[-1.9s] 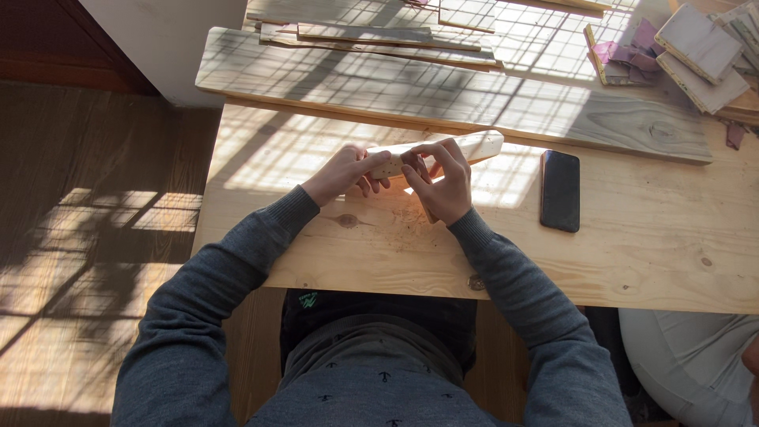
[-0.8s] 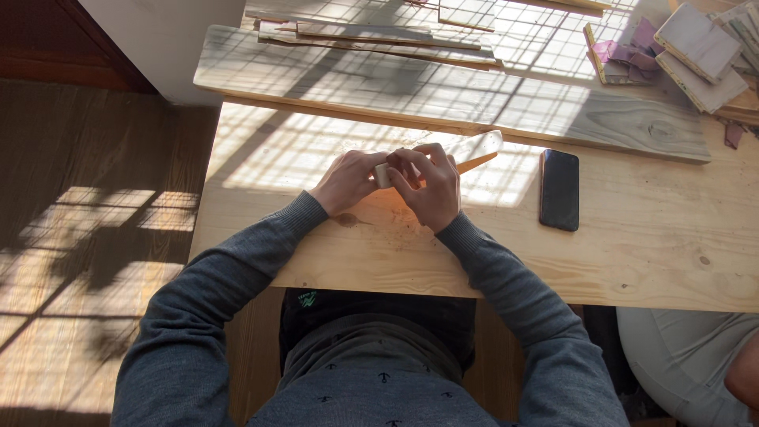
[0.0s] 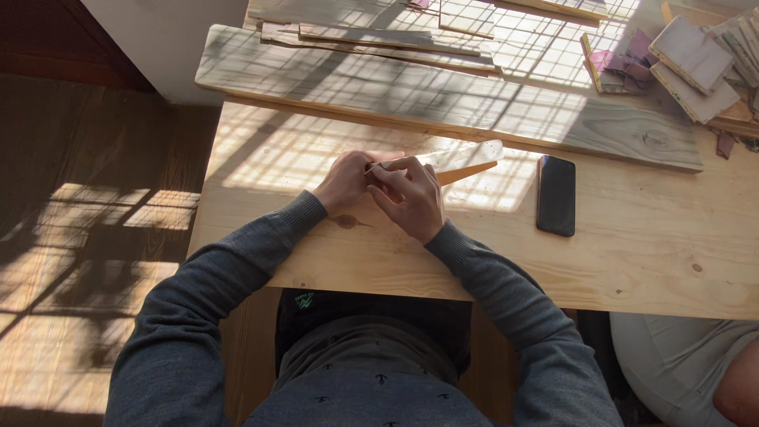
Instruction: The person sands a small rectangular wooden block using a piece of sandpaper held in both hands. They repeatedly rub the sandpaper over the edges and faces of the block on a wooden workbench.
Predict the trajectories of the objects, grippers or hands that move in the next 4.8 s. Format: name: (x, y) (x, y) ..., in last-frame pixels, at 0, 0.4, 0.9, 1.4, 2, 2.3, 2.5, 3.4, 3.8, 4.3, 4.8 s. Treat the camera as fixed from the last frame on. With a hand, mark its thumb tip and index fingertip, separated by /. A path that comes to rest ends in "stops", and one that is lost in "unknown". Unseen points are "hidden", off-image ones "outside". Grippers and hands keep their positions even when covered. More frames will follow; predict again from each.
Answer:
small brown sandpaper piece: (384, 183) (394, 170) (380, 181) (381, 180) (379, 181) (378, 185) (385, 175) (397, 172) (408, 165) (386, 180) (402, 166)
left hand: (391, 181)/(390, 189) (392, 177)/(378, 184) (389, 174)/(383, 184) (379, 181)/(393, 175) (382, 172)/(386, 180) (386, 176)/(389, 179) (380, 178)/(382, 176) (395, 191)/(385, 173) stops
right hand: (370, 185)/(377, 166) (377, 173)/(382, 157) (368, 182)/(373, 167) (371, 178)/(376, 164) (368, 181)/(371, 166) (367, 183)/(372, 168) (372, 176)/(379, 161) (383, 177)/(391, 161) (391, 165)/(399, 151) (378, 179)/(385, 163) (386, 171)/(391, 156)

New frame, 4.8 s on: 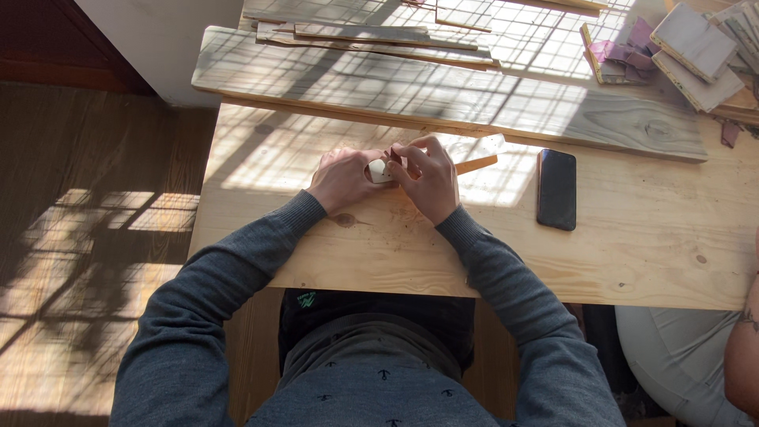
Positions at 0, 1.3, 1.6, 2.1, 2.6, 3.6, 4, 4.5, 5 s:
small brown sandpaper piece: (401, 163) (400, 160) (396, 161) (398, 164) (394, 165) (389, 164) (385, 168) (398, 161) (384, 172)
left hand: (399, 191)/(386, 169) (383, 176)/(375, 171) (391, 183)/(380, 173) (397, 187)/(378, 172) (375, 169)/(372, 172) (379, 176)/(369, 177) stops
right hand: (384, 168)/(390, 153) (388, 162)/(391, 149) (378, 168)/(382, 154) (390, 163)/(391, 149) (381, 172)/(380, 159) (385, 164)/(380, 156) (383, 169)/(379, 161) (391, 166)/(387, 159) (383, 172)/(377, 163)

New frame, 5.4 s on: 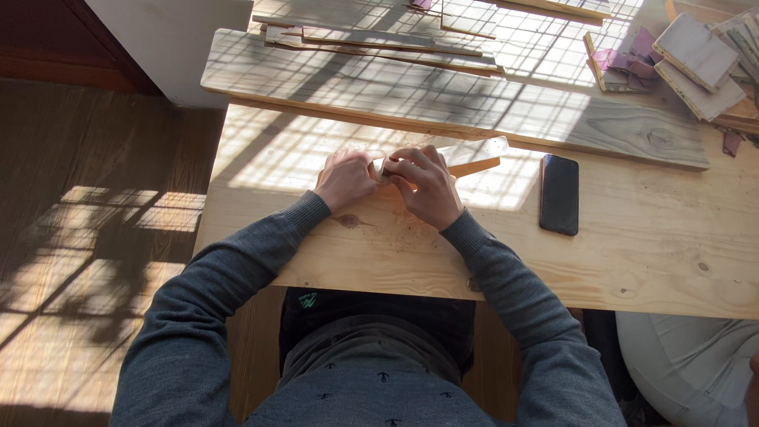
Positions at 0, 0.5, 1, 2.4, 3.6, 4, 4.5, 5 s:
small brown sandpaper piece: (393, 173) (416, 157) (391, 174) (402, 175) (415, 161) (412, 157) (396, 172) (393, 176)
left hand: (383, 187)/(371, 187) (390, 191)/(376, 178) (383, 186)/(375, 178) (388, 193)/(370, 184) stops
right hand: (388, 177)/(384, 169) (403, 161)/(407, 148) (387, 169)/(392, 157) (392, 181)/(394, 161) (411, 164)/(410, 142) (410, 163)/(411, 140) (390, 176)/(394, 154) (386, 180)/(388, 165)

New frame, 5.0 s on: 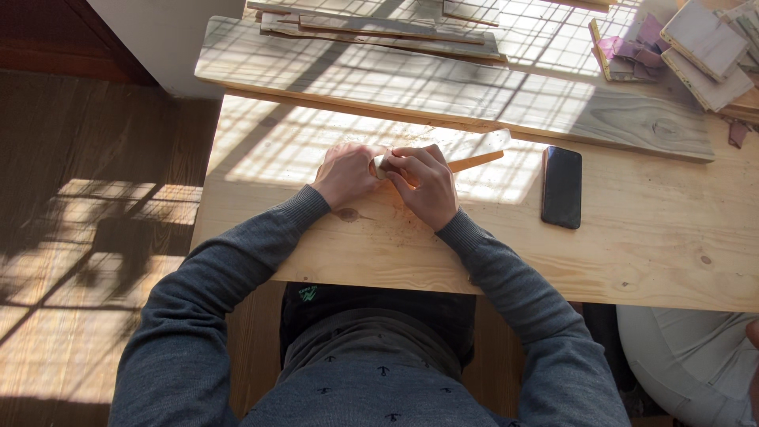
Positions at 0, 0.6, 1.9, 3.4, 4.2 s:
left hand: (390, 187)/(372, 176) (387, 186)/(369, 182) (393, 183)/(375, 177) (381, 174)/(378, 171) (385, 172)/(374, 173)

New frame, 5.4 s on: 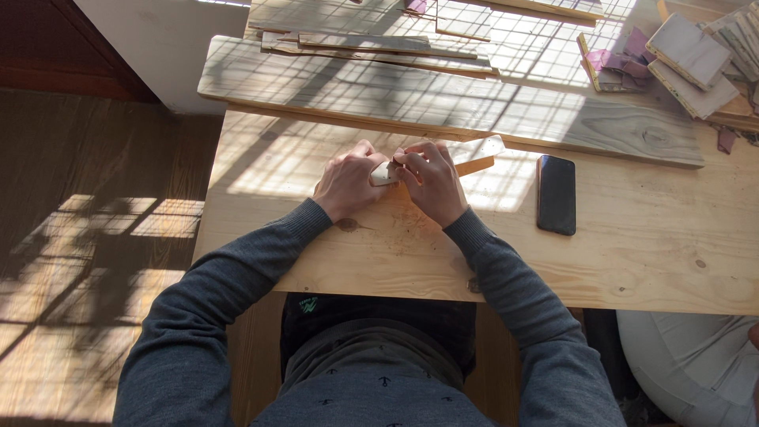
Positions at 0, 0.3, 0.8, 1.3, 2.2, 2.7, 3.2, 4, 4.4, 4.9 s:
small brown sandpaper piece: (398, 166) (386, 176) (395, 165) (396, 170) (394, 171) (413, 157) (389, 177) (397, 169) (409, 161) (407, 161)
right hand: (397, 170)/(397, 160) (386, 182)/(386, 174) (390, 171)/(391, 163) (398, 172)/(398, 163) (392, 179)/(392, 166) (406, 162)/(410, 151) (386, 181)/(389, 168) (391, 175)/(394, 160) (401, 168)/(405, 154) (406, 163)/(411, 151)

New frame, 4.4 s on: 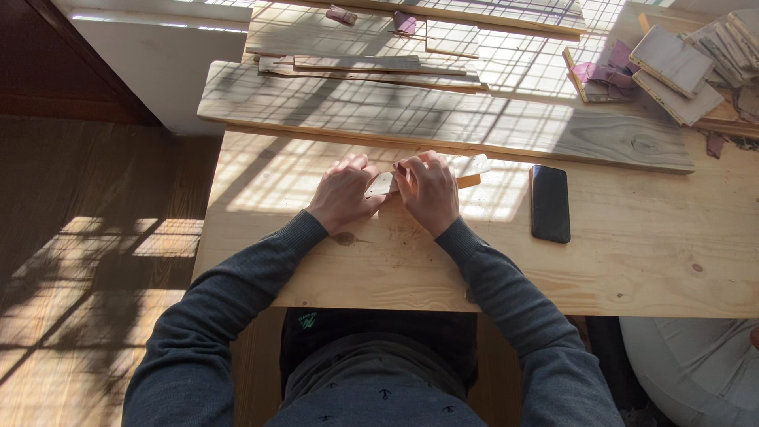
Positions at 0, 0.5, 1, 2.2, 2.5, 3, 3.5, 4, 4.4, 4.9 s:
small brown sandpaper piece: (402, 173) (399, 173) (380, 188) (403, 168) (400, 173) (390, 182) (385, 193) (398, 180) (398, 173) (398, 168)
right hand: (394, 180)/(398, 167) (399, 175)/(403, 163) (381, 193)/(384, 179) (399, 174)/(400, 163) (394, 178)/(395, 171) (393, 180)/(392, 173) (383, 197)/(381, 189) (394, 184)/(392, 177) (394, 180)/(393, 172) (400, 172)/(397, 165)

